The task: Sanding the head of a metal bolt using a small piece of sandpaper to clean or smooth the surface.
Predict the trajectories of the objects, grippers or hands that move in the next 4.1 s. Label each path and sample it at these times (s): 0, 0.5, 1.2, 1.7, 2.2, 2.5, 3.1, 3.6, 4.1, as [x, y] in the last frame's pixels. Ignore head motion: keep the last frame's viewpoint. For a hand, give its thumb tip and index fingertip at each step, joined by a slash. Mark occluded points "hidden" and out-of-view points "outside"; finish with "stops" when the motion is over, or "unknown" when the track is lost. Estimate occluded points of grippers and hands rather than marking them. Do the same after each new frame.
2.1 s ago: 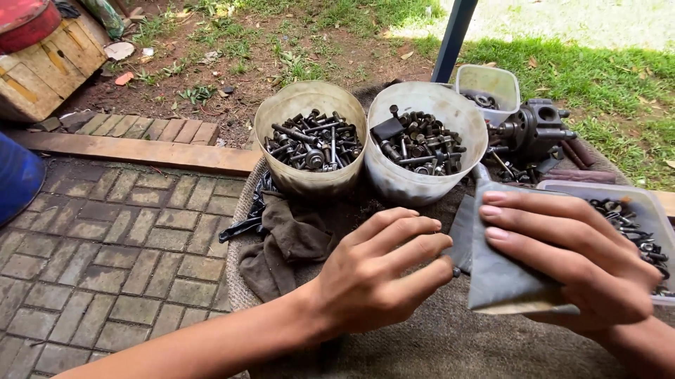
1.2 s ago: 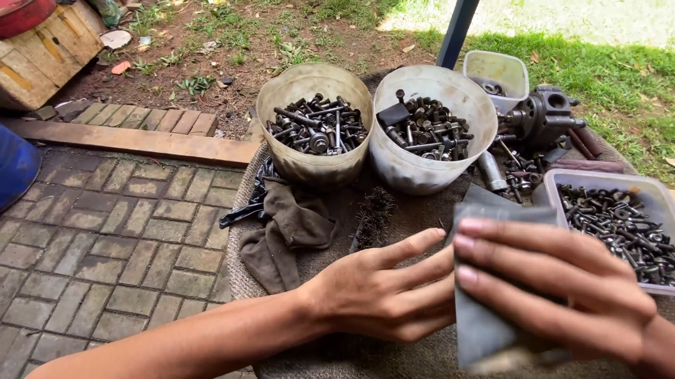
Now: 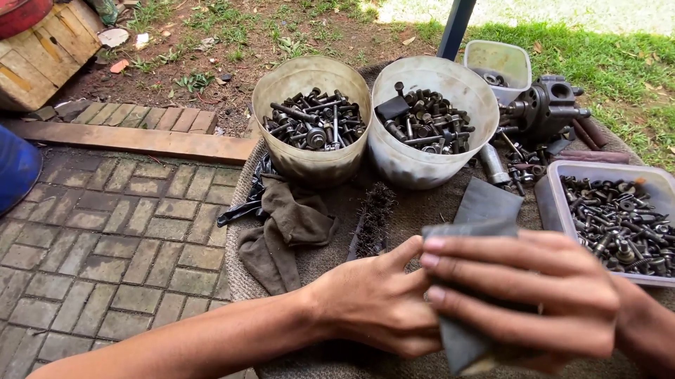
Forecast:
folded gray sandpaper: [472, 297] [507, 281] [499, 278] [482, 295] [470, 305] [510, 242] [546, 297] [490, 259] [446, 228]
left hand: [449, 327]/[439, 320] [465, 328]/[449, 325] [457, 317]/[447, 321] [453, 322]/[446, 318] [436, 309]/[421, 323] [465, 304]/[450, 306] [465, 299]/[446, 307] [456, 324]/[488, 289] [454, 299]/[436, 311]
right hand: [504, 329]/[449, 275] [510, 319]/[452, 271] [505, 325]/[449, 272] [482, 361]/[453, 269] [492, 328]/[441, 247] [528, 314]/[470, 224] [557, 374]/[461, 253] [471, 308]/[406, 296] [494, 334]/[432, 286]

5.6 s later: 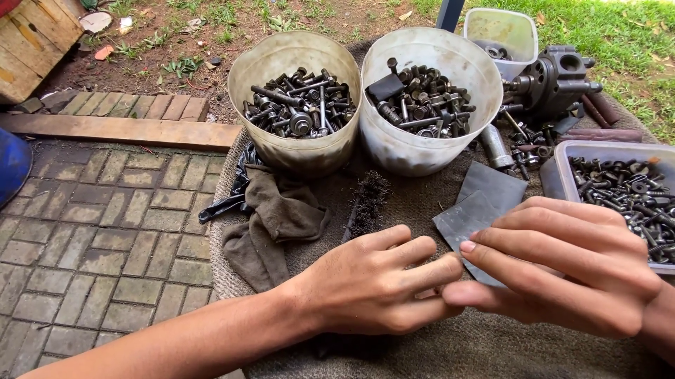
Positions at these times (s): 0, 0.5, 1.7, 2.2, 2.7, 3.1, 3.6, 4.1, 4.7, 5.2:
folded gray sandpaper: [472, 230] [472, 230] [472, 230] [472, 230] [472, 230] [472, 230] [472, 230] [492, 223] [497, 195] [547, 203]
small metal bolt: hidden hidden hidden hidden hidden hidden [480, 338] [475, 273] [447, 248] [434, 234]
left hand: [464, 292]/[434, 298] [449, 327]/[426, 327] [458, 308]/[450, 322] [450, 303]/[437, 303] [460, 363]/[479, 342] [471, 349]/[460, 338] [477, 337]/[457, 325] [475, 274]/[475, 263] [440, 248]/[452, 237] [431, 244]/[432, 231]
right hand: [441, 298]/[463, 247] [467, 320]/[417, 276] [456, 289]/[490, 277] [491, 279]/[452, 218] [479, 312]/[425, 275] [477, 302]/[409, 273] [449, 249]/[489, 261] [474, 267]/[476, 176] [485, 216]/[446, 174] [486, 269]/[466, 225]

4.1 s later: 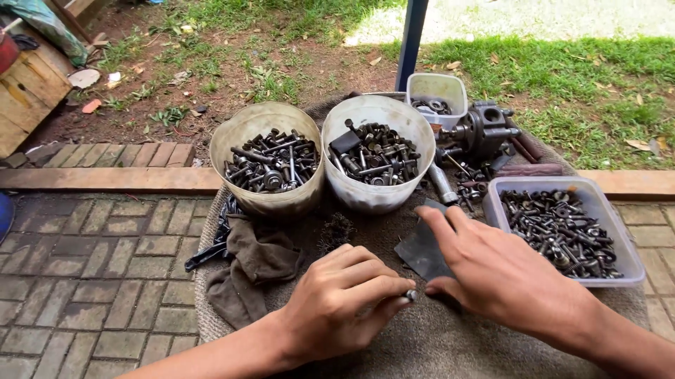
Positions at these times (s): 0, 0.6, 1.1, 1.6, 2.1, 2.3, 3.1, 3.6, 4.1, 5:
folded gray sandpaper: [424, 253] [401, 237] [393, 252] [368, 281] [374, 282] [382, 288] [385, 281] [383, 278] [385, 282] [392, 285]
small metal bolt: [409, 296] [383, 276] [373, 266] hidden hidden hidden [368, 291] stops
left hand: [409, 297]/[410, 287] [378, 277]/[386, 268] [371, 274]/[373, 264] [366, 281]/[368, 280] [372, 287]/[373, 283] [372, 293]/[377, 284] [363, 290]/[363, 289] [364, 294]/[364, 293] stops
right hand: [428, 291]/[422, 211] [421, 247]/[385, 215] [410, 291]/[392, 258] [412, 331]/[374, 312] [441, 347]/[383, 311] [422, 330]/[382, 306] [419, 321]/[389, 301] [428, 323]/[388, 301] [433, 326]/[388, 304] [447, 333]/[393, 306]

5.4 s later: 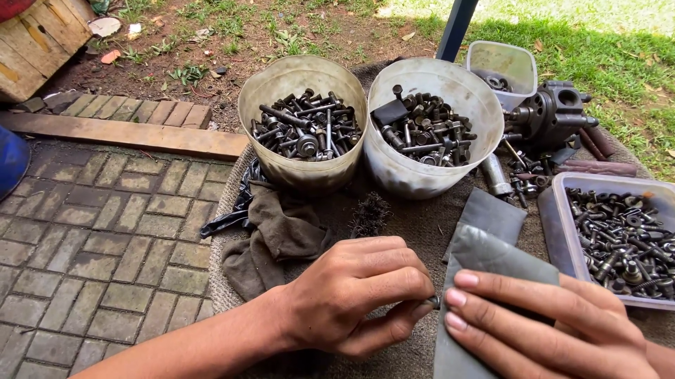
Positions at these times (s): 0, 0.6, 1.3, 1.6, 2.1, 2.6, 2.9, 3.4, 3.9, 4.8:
folded gray sandpaper: [494, 307] [495, 309] [496, 310] [495, 301] [496, 305] [494, 307] [495, 303] [496, 294] [512, 280] [502, 299]
left hand: [426, 304]/[424, 302] [427, 308]/[428, 306] [428, 306]/[429, 305] [428, 303]/[428, 298] [429, 303]/[430, 298] [428, 304]/[430, 300] [428, 301]/[429, 297] [431, 298]/[435, 294] stops
right hand: [510, 359]/[452, 322] [509, 363]/[453, 325] [509, 372]/[451, 323] [510, 360]/[454, 316] [515, 361]/[455, 318] [531, 343]/[462, 311] [501, 346]/[445, 315] [511, 350]/[446, 311] [545, 357]/[467, 323] [517, 351]/[453, 313]

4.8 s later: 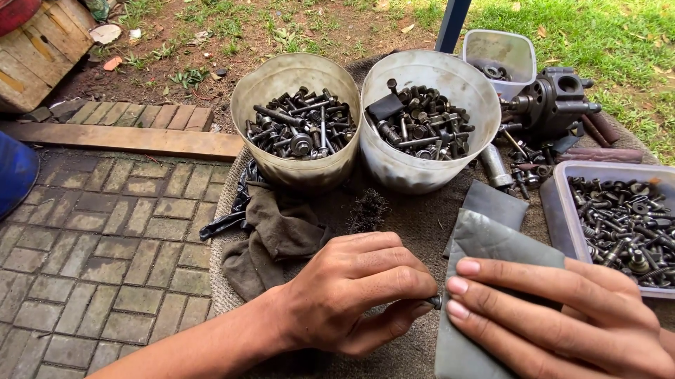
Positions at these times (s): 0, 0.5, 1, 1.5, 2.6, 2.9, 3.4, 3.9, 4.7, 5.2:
folded gray sandpaper: [498, 295] [497, 304] [499, 310] [499, 311] [502, 308] [503, 301] [499, 304] [507, 287] [503, 300] [503, 299]
left hand: [423, 299]/[433, 294] [423, 298]/[431, 294] [422, 305]/[433, 294] [421, 306]/[435, 296] [419, 306]/[436, 296] [422, 303]/[433, 296] [418, 302]/[429, 295] [418, 310]/[433, 298] stops
right hand: [514, 347]/[449, 311] [508, 356]/[446, 325] [522, 356]/[459, 325] [522, 360]/[454, 329] [533, 338]/[463, 323] [519, 340]/[456, 317] [558, 317]/[468, 312] [481, 315]/[449, 312] [485, 322]/[450, 322] [479, 315]/[443, 321]

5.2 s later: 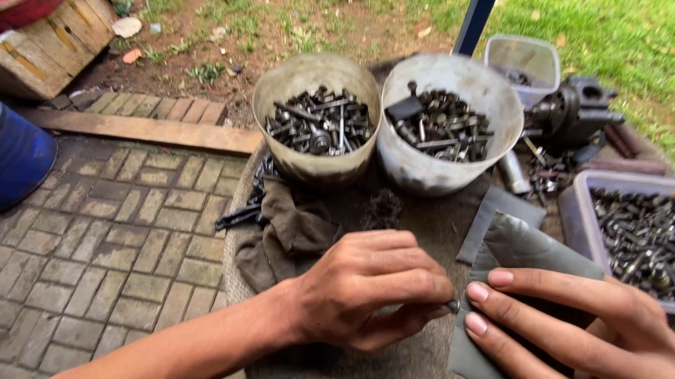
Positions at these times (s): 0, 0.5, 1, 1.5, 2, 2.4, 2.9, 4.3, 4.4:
right hand: [496, 315]/[459, 319] [498, 324]/[459, 327] [505, 335]/[462, 329] [516, 338]/[467, 334] [524, 337]/[471, 329] [528, 340]/[471, 316] [545, 316]/[480, 305] [529, 334]/[476, 320] [540, 332]/[475, 319]

